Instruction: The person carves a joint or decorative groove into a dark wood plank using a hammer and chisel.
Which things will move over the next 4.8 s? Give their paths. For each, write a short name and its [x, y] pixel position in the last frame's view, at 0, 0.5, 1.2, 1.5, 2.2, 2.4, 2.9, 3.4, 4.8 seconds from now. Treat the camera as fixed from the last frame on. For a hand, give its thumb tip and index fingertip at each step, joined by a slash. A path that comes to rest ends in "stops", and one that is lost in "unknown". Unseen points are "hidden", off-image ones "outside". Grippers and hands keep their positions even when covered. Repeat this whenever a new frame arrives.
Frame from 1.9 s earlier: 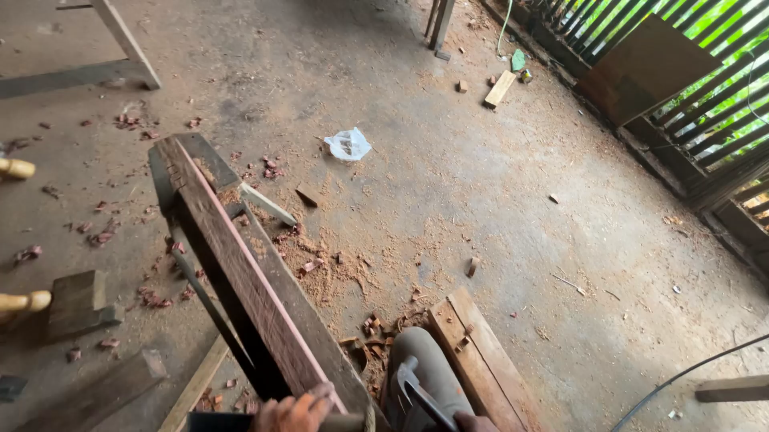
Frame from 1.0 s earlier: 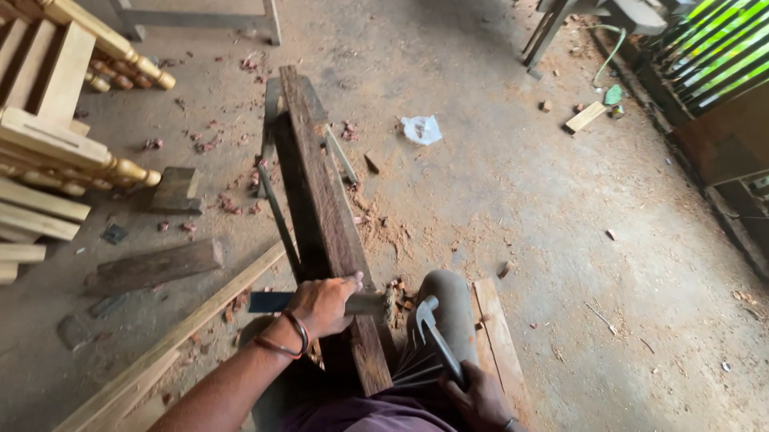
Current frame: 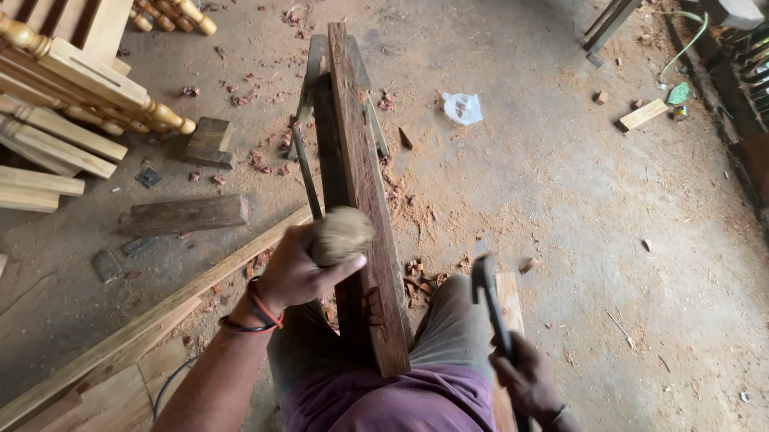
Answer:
claw hammer: [496, 318] [471, 342] [474, 346] [480, 344] [447, 290] [479, 281] [492, 258] [525, 250] [564, 270]
wooden-handled chisel: [336, 240] [291, 310] [366, 306] [369, 304] [383, 307] [379, 299] [370, 278] [383, 272] [387, 277]
left hand: [361, 261]/[363, 238] [353, 308]/[338, 299] [403, 320]/[391, 302] [406, 315]/[403, 310] [401, 308]/[395, 288] [393, 309]/[393, 292] [402, 298]/[401, 280] stops
right hand: [489, 358]/[491, 351] [465, 372]/[472, 374] [467, 375]/[478, 381] [469, 371]/[483, 382] [492, 340]/[504, 301] [532, 348]/[536, 328] [492, 334]/[510, 298] [491, 320]/[514, 289] [489, 328]/[510, 300]

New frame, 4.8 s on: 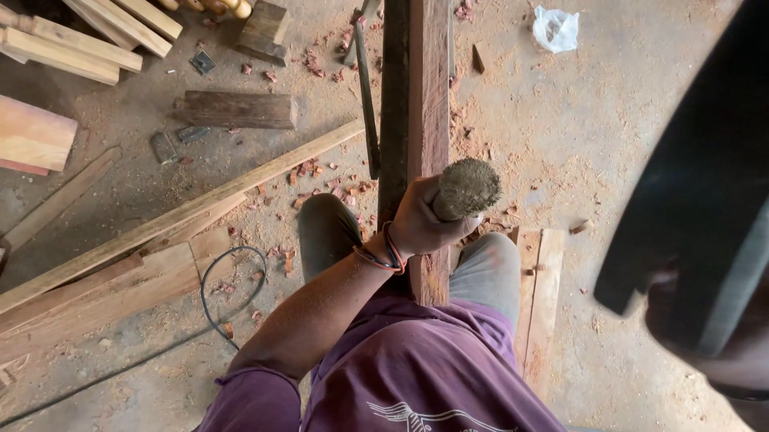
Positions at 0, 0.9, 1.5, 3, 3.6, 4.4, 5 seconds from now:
claw hammer: [709, 228] [705, 221] [608, 173] [587, 212] [597, 216] [563, 245] [518, 255]
wooden-handled chisel: [463, 193] [459, 191] [411, 257] [414, 248] [441, 228] [440, 214] [485, 203]
left hand: [473, 216]/[477, 201] [474, 214]/[479, 201] [403, 236]/[430, 222] [429, 275]/[416, 225] [466, 254]/[442, 207] [481, 245]/[482, 216] [481, 242]/[482, 218]
right hand: [577, 272]/[613, 248] [564, 275]/[605, 257] [599, 255]/[630, 243] [585, 278]/[588, 278] [615, 299]/[637, 278] [605, 326]/[631, 282] [568, 316]/[602, 295]

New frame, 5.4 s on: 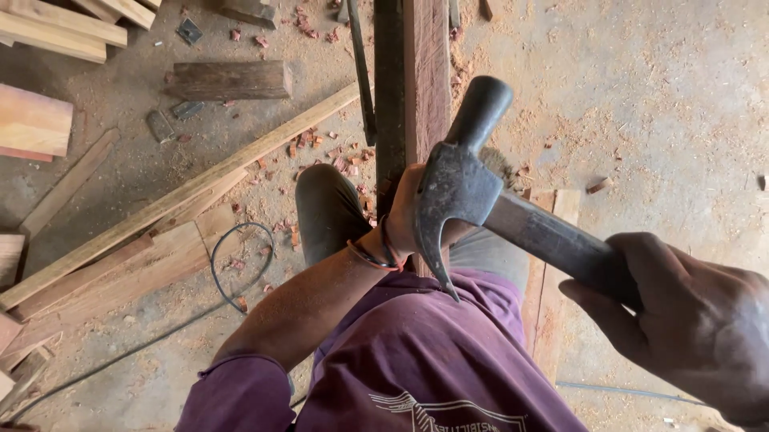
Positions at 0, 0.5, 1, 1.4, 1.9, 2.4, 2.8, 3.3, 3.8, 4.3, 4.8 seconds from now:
claw hammer: [526, 224] [513, 214] [516, 203] [507, 209] [519, 218] [643, 183] [598, 190] [524, 206] [513, 194] stops
wooden-handled chisel: [490, 168] [485, 167] [457, 205] [460, 202] [419, 209] [386, 198] [447, 183] [501, 155] [494, 150] [489, 152] [461, 181]
left hand: [478, 213]/[471, 182] [475, 216]/[465, 183] [471, 209]/[464, 184] [476, 215]/[474, 194] [455, 228]/[460, 203] [433, 216]/[423, 209] [467, 207]/[471, 186] [489, 198]/[492, 170] [477, 195]/[485, 172] [472, 193]/[477, 181] [469, 193]/[474, 176]
right hand: [563, 289]/[614, 263] [569, 294]/[608, 266] [573, 284]/[610, 247] [561, 285]/[598, 257] [551, 283]/[587, 254] [639, 270]/[667, 262] [618, 280]/[655, 255] [568, 289]/[610, 258] [562, 276]/[606, 255] [559, 278]/[600, 255] [545, 268]/[592, 253]

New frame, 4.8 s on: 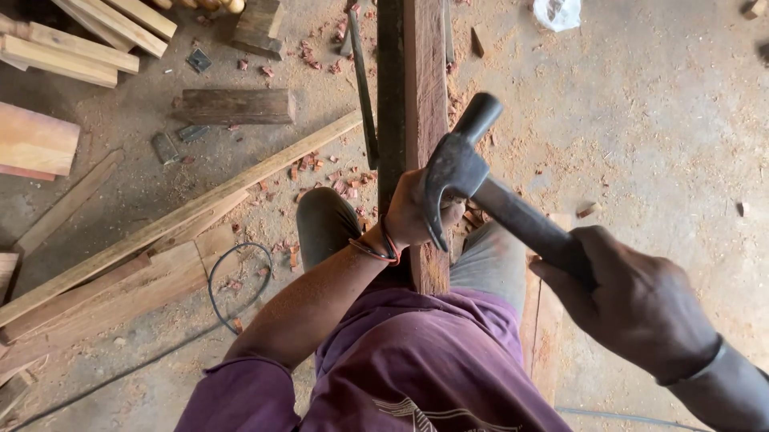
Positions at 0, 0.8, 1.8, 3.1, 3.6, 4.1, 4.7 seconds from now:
claw hammer: [502, 206] [560, 186] [507, 222] [491, 242] [603, 269] [528, 308] [536, 315]
wooden-handled chisel: [452, 196] [406, 176] [444, 222] [452, 230] [359, 233] [332, 356] [328, 362]
left hand: [460, 207]/[464, 191] [430, 202]/[426, 199] [464, 232]/[454, 204] [454, 239]/[463, 210] [354, 227]/[346, 202] [335, 368]/[330, 339] [330, 375]/[329, 340]
right hand: [532, 274]/[574, 258] [583, 269]/[614, 247] [559, 296]/[583, 260] [545, 303]/[568, 280] [557, 310]/[569, 312] [520, 337]/[525, 351] [525, 332]/[534, 350]

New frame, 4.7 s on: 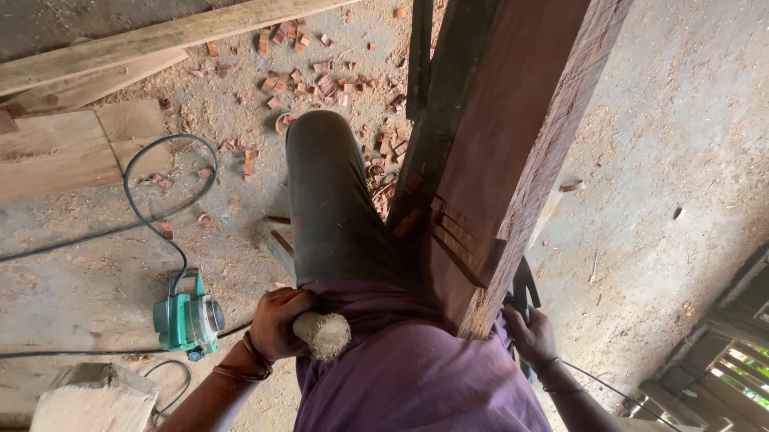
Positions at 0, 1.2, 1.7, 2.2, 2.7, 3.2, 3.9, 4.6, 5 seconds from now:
claw hammer: [523, 294] [520, 294] [515, 285] [662, 236] [683, 325] [662, 362] [683, 384] [632, 356] [627, 349]
wooden-handled chisel: [315, 331] [312, 328] [320, 312] [506, 346] [559, 294] [563, 294] [545, 293] [576, 268] [554, 271]
left hand: [315, 344]/[319, 308] [313, 340]/[315, 305] [316, 328]/[320, 290] [497, 352]/[532, 305] [586, 329]/[601, 284] [601, 341]/[623, 289] [586, 337]/[602, 288] [562, 303]/[567, 259] [561, 313]/[567, 265]
right hand: [509, 309]/[508, 323] [506, 307]/[507, 321] [505, 301]/[501, 309] [617, 284]/[631, 279] [675, 392]/[719, 344] [661, 427]/[726, 382] outside/[750, 406] [656, 423]/[723, 409] [645, 416]/[711, 401]

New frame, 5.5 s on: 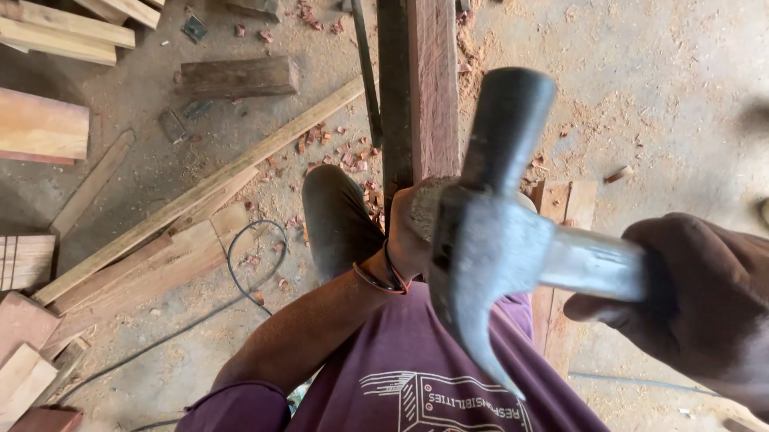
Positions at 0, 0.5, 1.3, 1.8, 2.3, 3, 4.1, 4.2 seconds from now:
claw hammer: [565, 258] [512, 251] [514, 258] [519, 248] [562, 271] [516, 250] [610, 217] [608, 228]
wooden-handled chisel: [427, 210] hidden hidden hidden [440, 223] [477, 212] [368, 205] [335, 198]
left hand: [463, 224]/[465, 184] [468, 235]/[458, 176] [475, 239]/[453, 183] [462, 229]/[463, 200] [479, 236]/[469, 206] [474, 233]/[472, 212] [406, 199]/[395, 196] [390, 194]/[376, 190]
right hand: [577, 301]/[626, 258] [555, 310]/[586, 282] [539, 295]/[575, 270] [550, 300]/[585, 272] [560, 308]/[611, 259] [541, 293]/[579, 275] [589, 267]/[604, 262] [587, 274]/[596, 276]

